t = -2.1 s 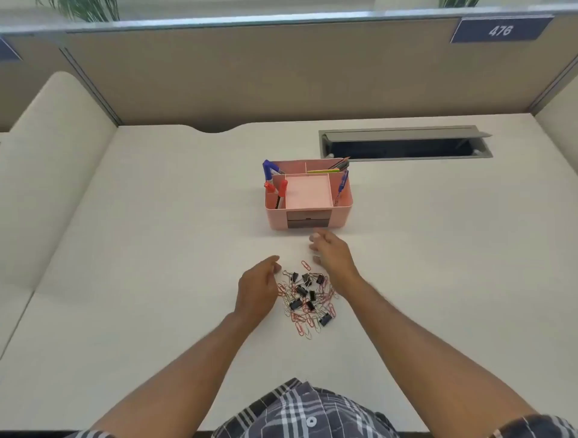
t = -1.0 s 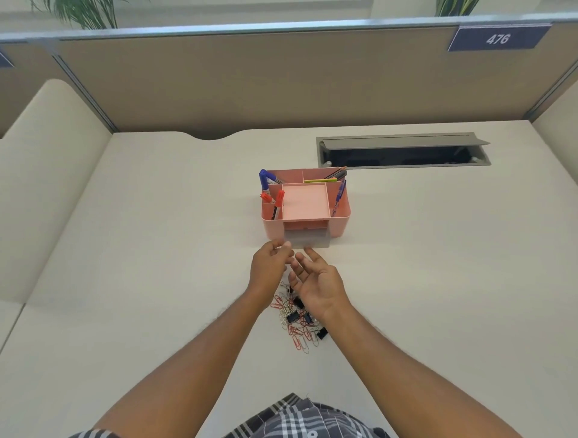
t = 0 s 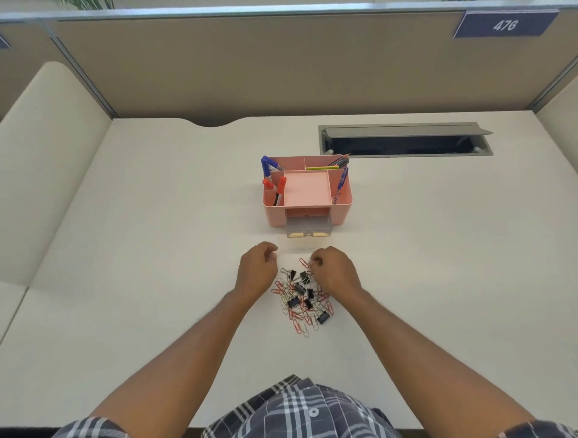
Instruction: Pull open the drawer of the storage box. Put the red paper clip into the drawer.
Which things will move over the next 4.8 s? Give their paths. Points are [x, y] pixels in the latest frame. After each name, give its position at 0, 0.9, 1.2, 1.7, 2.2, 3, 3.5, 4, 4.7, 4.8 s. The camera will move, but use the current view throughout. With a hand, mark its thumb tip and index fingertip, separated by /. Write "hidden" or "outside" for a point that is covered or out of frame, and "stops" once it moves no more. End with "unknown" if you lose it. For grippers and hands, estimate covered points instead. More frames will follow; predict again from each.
red paper clip: [304, 264] [328, 269] [318, 269] [315, 268] [321, 261] [291, 260] [298, 262] [297, 262] [314, 221] [315, 218]
red paper clip: hidden hidden hidden [284, 275] [277, 265] [287, 259] [285, 253] [294, 251] [298, 226] [299, 221]
left hand: [270, 254]/[276, 249] [283, 280]/[285, 275] [284, 281]/[283, 276] [277, 283]/[280, 285] [273, 271]/[274, 272] [285, 266]/[283, 266] [283, 261]/[283, 260] [294, 259]/[293, 259] [293, 222]/[297, 223] [294, 218]/[299, 219]
right hand: [316, 260]/[313, 263] [332, 269]/[328, 268] [324, 267]/[318, 272] [322, 265]/[321, 272] [328, 263]/[323, 263] [296, 262]/[294, 262] [301, 267]/[300, 264] [301, 264]/[300, 260] [322, 222]/[314, 220] [325, 219]/[315, 217]

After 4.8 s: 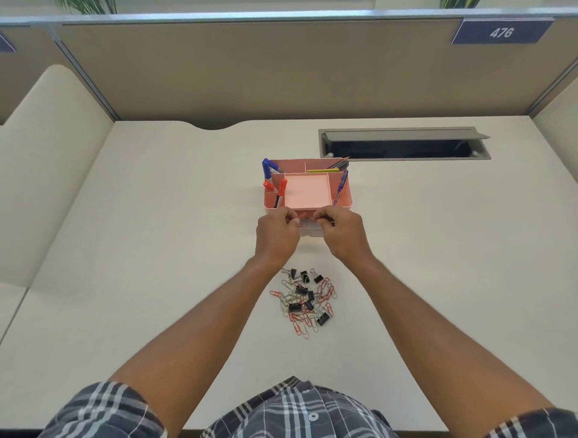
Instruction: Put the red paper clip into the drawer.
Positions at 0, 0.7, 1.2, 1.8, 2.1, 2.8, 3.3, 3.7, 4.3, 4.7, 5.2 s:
left hand: [294, 220]/[299, 221] [288, 230]/[297, 224] [301, 284]/[304, 280] [303, 288]/[305, 282] [301, 286]/[302, 288] [300, 286]/[301, 288] [291, 289]/[304, 282] [288, 279]/[294, 277] [299, 285]/[304, 282] [304, 285]/[306, 283] [306, 284]/[302, 289]
right hand: [325, 221]/[315, 219] [333, 221]/[320, 218] [332, 287]/[334, 276] [330, 291]/[320, 274] [323, 287]/[320, 284] [322, 287]/[317, 280] [324, 287]/[323, 289] [326, 283]/[320, 280] [323, 288]/[320, 288] [328, 284]/[325, 286] [328, 276]/[324, 276]

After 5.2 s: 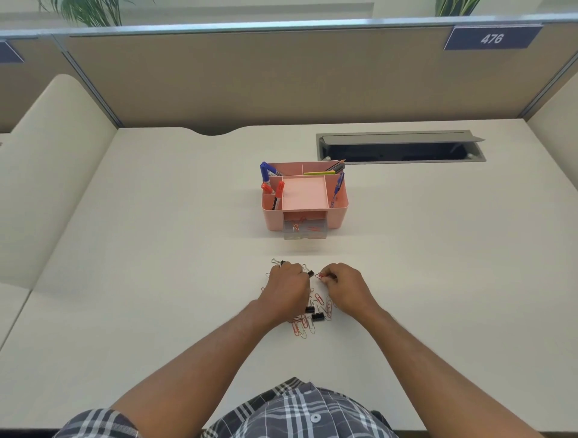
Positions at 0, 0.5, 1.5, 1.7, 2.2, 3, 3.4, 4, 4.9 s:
red paper clip: [321, 276] [313, 217] hidden hidden hidden hidden hidden hidden hidden
silver paper clip: hidden hidden hidden hidden [268, 278] [275, 276] [298, 225] hidden hidden
left hand: [303, 284]/[300, 289] [296, 224]/[300, 226] [278, 284]/[274, 284] [281, 287]/[283, 284] [262, 282]/[265, 275] [271, 278]/[271, 285] [291, 228]/[296, 228] [269, 270]/[268, 252] [276, 268]/[279, 260]
right hand: [325, 276]/[321, 277] [317, 216]/[312, 216] [305, 292]/[294, 279] [317, 290]/[307, 287] [314, 283]/[313, 284] [320, 269]/[316, 272] [321, 224]/[311, 222] [287, 272]/[286, 265] [288, 264]/[285, 260]

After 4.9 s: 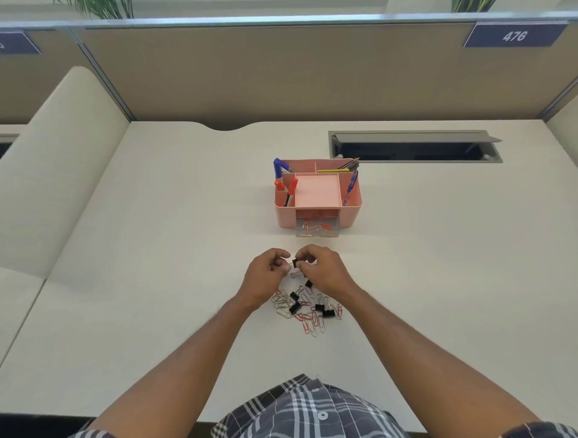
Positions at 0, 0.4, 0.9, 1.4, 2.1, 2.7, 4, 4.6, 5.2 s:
black binder clip: [295, 263] [300, 259] [304, 270] [306, 277] [306, 277] hidden hidden hidden hidden
silver paper clip: [289, 262] [292, 261] [278, 258] [296, 256] [322, 224] hidden hidden hidden hidden
left hand: [287, 266]/[290, 258] [293, 270]/[297, 258] [274, 261]/[279, 258] [290, 260]/[294, 252] [291, 273]/[295, 267] [300, 288]/[300, 284] [301, 291]/[303, 292] [302, 288]/[308, 281] [298, 272]/[306, 267]
right hand: [299, 262]/[296, 258] [305, 258]/[301, 255] [311, 267]/[304, 264] [300, 256]/[299, 247] [330, 221]/[322, 218] [339, 294]/[345, 288] [353, 295]/[343, 295] [344, 295]/[344, 298] [347, 287]/[341, 289]

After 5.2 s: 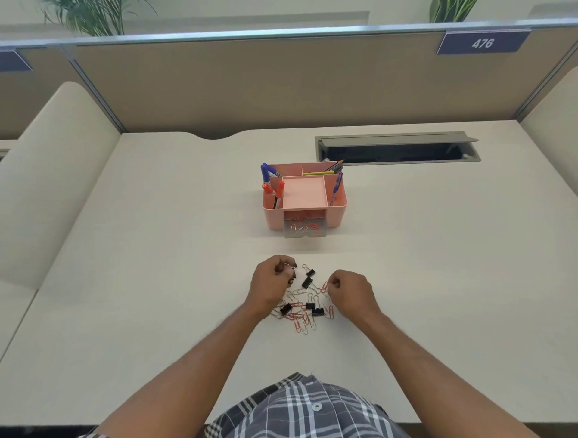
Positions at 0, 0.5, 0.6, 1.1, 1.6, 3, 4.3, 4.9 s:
left hand: [287, 272]/[295, 266] [285, 281]/[292, 275] [295, 285]/[296, 281] [292, 289]/[295, 291] [292, 269]/[293, 273] [289, 292]/[294, 286] [283, 290]/[287, 294] [287, 288]/[290, 293]
right hand: [335, 284]/[330, 287] [328, 285]/[330, 289] [328, 284]/[331, 289] [338, 290]/[336, 294] [333, 286]/[332, 292] [327, 297]/[334, 302] [340, 299]/[335, 298] [342, 304]/[333, 299]

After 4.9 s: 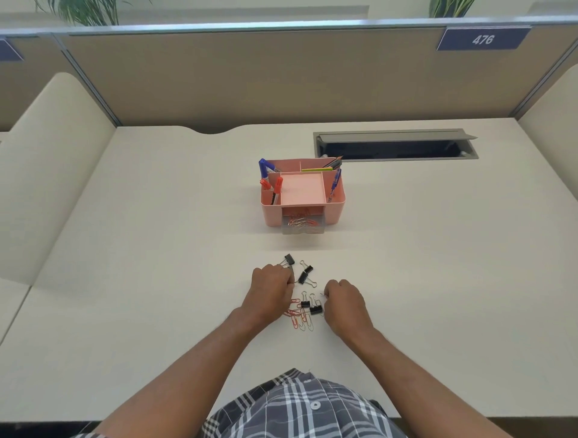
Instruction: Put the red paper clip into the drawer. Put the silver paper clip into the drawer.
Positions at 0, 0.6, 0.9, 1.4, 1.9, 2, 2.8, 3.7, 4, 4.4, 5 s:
silver paper clip: [322, 294] [324, 248] [306, 212] hidden hidden hidden hidden hidden hidden hidden hidden
silver paper clip: hidden hidden hidden hidden hidden hidden [268, 300] [269, 290] [287, 232] hidden hidden
left hand: [284, 284]/[288, 289] [287, 247]/[291, 248] [291, 216]/[296, 216] [288, 299]/[287, 290] [279, 304]/[285, 294] [279, 301]/[285, 287] [269, 302]/[266, 295] [263, 290]/[268, 293] [279, 234]/[287, 234] [279, 220]/[290, 218] [257, 287]/[262, 279]
right hand: [339, 301]/[331, 296] [330, 251]/[322, 244] [314, 209]/[305, 207] [316, 301]/[321, 288] [326, 306]/[325, 308] [329, 309]/[324, 308] [293, 301]/[295, 302] [311, 279]/[307, 283] [317, 224]/[314, 226] [313, 211]/[305, 206] [287, 284]/[293, 281]

